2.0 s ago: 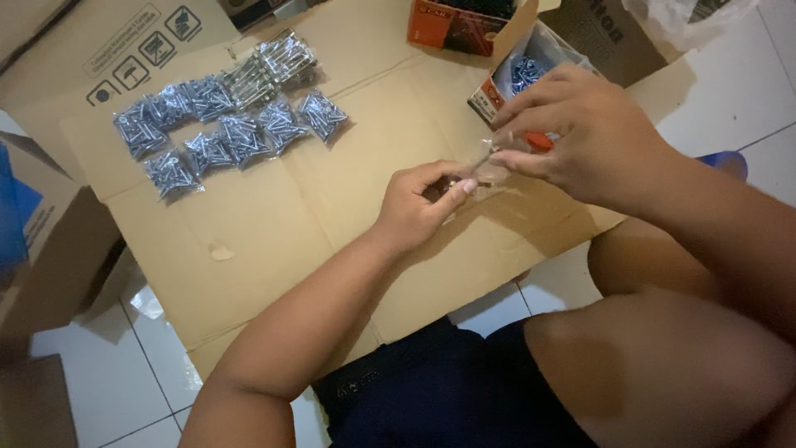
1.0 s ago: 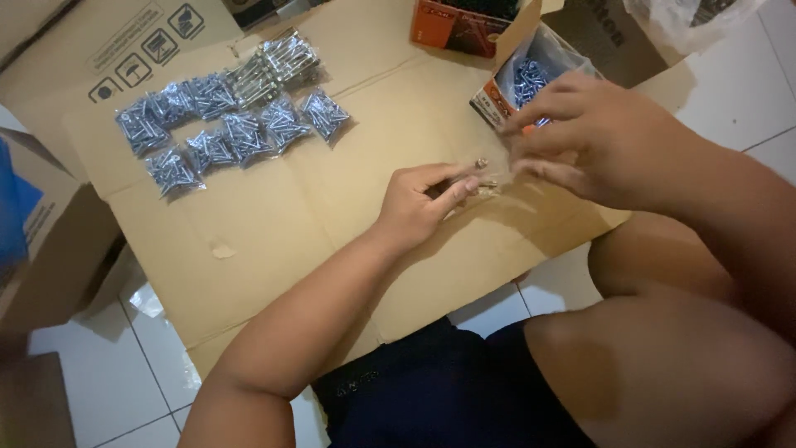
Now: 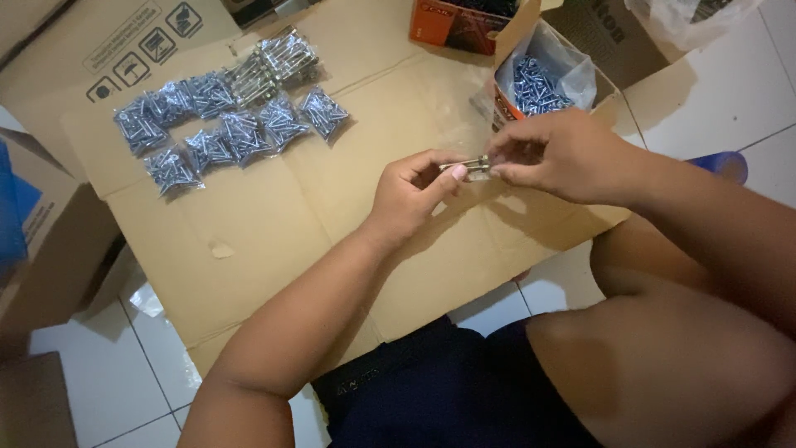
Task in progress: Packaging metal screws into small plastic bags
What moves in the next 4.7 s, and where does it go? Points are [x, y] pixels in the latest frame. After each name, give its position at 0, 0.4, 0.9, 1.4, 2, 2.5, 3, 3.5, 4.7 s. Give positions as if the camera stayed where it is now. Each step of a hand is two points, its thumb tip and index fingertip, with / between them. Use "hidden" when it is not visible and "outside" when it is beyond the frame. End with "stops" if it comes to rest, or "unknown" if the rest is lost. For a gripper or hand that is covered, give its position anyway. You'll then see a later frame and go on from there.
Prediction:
left hand: [461, 171]/[469, 162] [448, 175]/[467, 159] [462, 177]/[462, 156] [462, 174]/[465, 156] [456, 172]/[461, 150] [460, 173]/[464, 157] [455, 170]/[457, 152] [458, 173]/[452, 160] [442, 160]/[441, 139]
right hand: [498, 176]/[487, 159] [498, 183]/[493, 166] [496, 177]/[493, 159] [499, 180]/[481, 155] [506, 180]/[482, 157] [494, 175]/[485, 160] [493, 172]/[487, 158] [491, 178]/[479, 154] [482, 174]/[476, 163]

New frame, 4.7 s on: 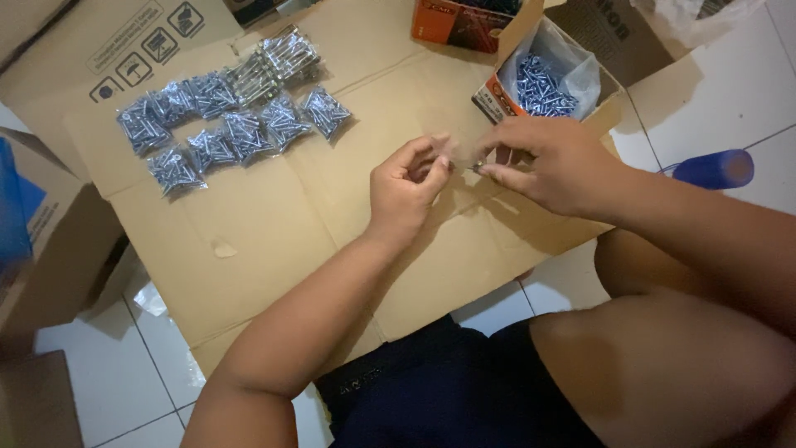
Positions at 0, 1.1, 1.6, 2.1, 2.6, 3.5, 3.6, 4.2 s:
small clear plastic bag of long screws: [463, 156] [472, 161] [466, 162] [477, 158] [472, 166] [475, 166] [475, 169] [476, 177]
left hand: [444, 158]/[443, 137] [456, 164]/[463, 152] [450, 159]/[457, 153] [460, 169]/[456, 160] [463, 175]/[462, 165] [466, 177]/[468, 163] [463, 174]/[467, 165] [475, 186]/[466, 148]
right hand: [484, 171]/[479, 160] [488, 169]/[479, 159] [484, 180]/[469, 158] [491, 164]/[490, 158] [482, 170]/[482, 166] [485, 172]/[479, 150] [493, 161]/[492, 116] [502, 170]/[497, 151]

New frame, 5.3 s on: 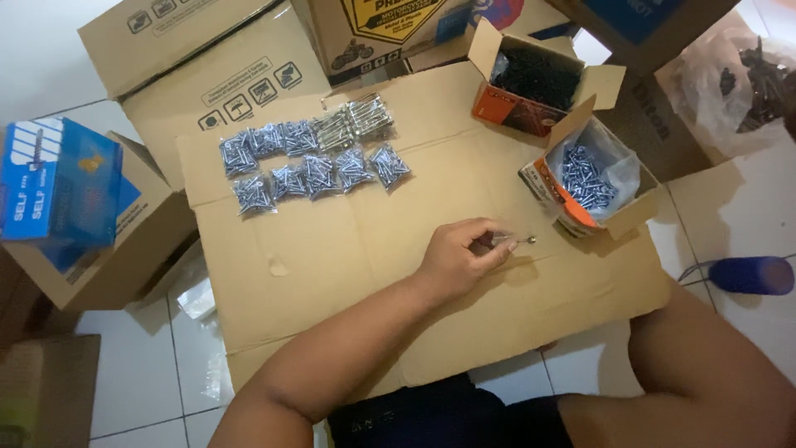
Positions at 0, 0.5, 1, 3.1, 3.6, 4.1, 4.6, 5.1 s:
small clear plastic bag of long screws: [510, 240] [509, 238] [509, 240] [504, 235] [490, 216] [504, 232] [510, 238] [522, 246]
long brass-colored screw: hidden hidden hidden hidden [589, 193] [572, 192] [551, 222] [551, 240]
left hand: [512, 244]/[508, 240] [512, 241]/[507, 237] [511, 243]/[509, 236] [505, 243]/[499, 237] [495, 224]/[497, 217] [506, 239]/[509, 228] [510, 242]/[513, 232] [512, 250]/[520, 240]

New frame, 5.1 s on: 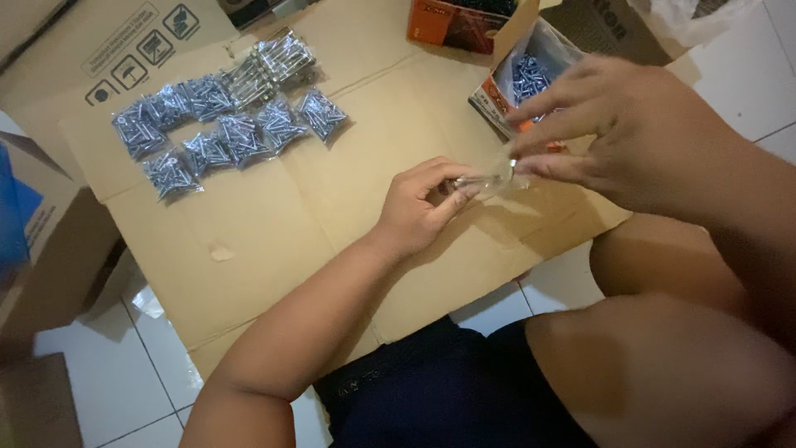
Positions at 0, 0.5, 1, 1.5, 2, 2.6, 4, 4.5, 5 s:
small clear plastic bag of long screws: [481, 182] [483, 187] [484, 192] [475, 182] [476, 179] [479, 168] [468, 163] stops
left hand: [472, 188]/[478, 176] [474, 192]/[480, 180] [470, 196]/[484, 184] [471, 188]/[475, 180] [473, 190]/[467, 192] [467, 185]/[462, 173] [448, 164]/[448, 153] [455, 169]/[449, 151] [461, 174]/[451, 151]
right hand: [520, 170]/[513, 152] [510, 180]/[510, 164] [499, 196]/[498, 179] [513, 151]/[497, 142] [493, 195]/[473, 176] [498, 178]/[483, 166] [495, 172]/[485, 165] [490, 183]/[484, 163] [494, 150]/[491, 149]

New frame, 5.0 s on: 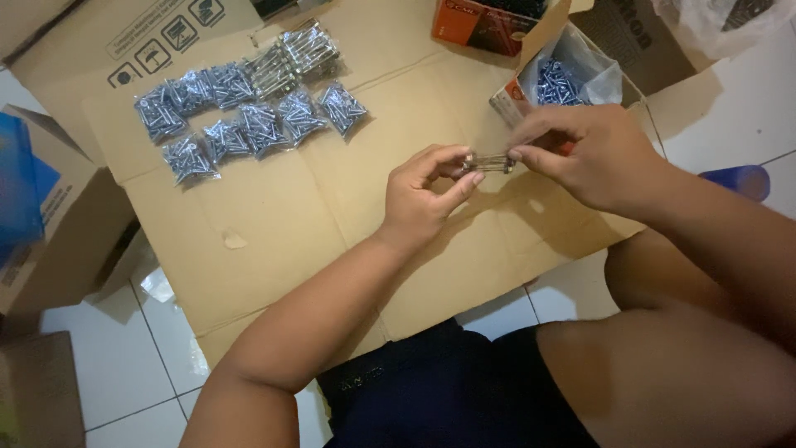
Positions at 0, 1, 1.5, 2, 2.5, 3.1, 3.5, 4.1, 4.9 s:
small clear plastic bag of long screws: [490, 163] [487, 181] [495, 183] [495, 184] [494, 193] [496, 191] [496, 189] [494, 190] [483, 175]
left hand: [479, 177]/[471, 153] [486, 194]/[495, 174] [491, 196]/[498, 173] [495, 195]/[498, 178] [492, 202]/[499, 185] [491, 199]/[496, 186] [490, 197]/[497, 184] [491, 200]/[496, 187] [484, 188]/[490, 172]
right hand: [515, 154]/[512, 153] [513, 182]/[512, 167] [527, 183]/[516, 173] [577, 99]/[565, 86] [750, 23]/[746, 18] [724, 54]/[716, 43] [730, 55]/[732, 48] [730, 38]/[730, 24] [774, 33]/outside

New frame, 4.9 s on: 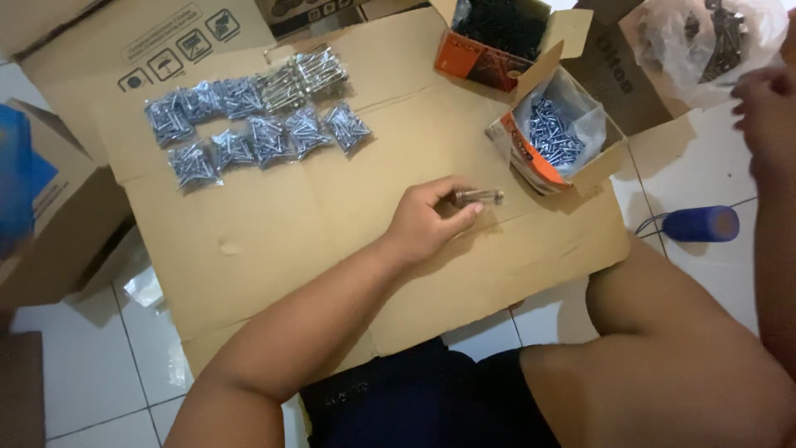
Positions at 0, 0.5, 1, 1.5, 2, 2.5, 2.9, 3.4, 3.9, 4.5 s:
small clear plastic bag of long screws: [479, 197] [476, 198] [484, 202] [488, 214] [485, 213] [486, 213] [483, 206] [487, 213] [491, 216] [491, 221]
long brass-colored screw: hidden hidden [672, 183] [620, 183] [592, 199] [585, 173] [617, 167] [538, 191] [527, 207] [526, 204]
left hand: [479, 209]/[485, 194] [480, 210]/[482, 194] [481, 212]/[488, 201] [485, 225]/[488, 212] [485, 224]/[490, 209] [484, 224]/[483, 217] [481, 217]/[486, 202] [487, 222]/[489, 210] [489, 228]/[499, 209] [496, 231]/[501, 216]

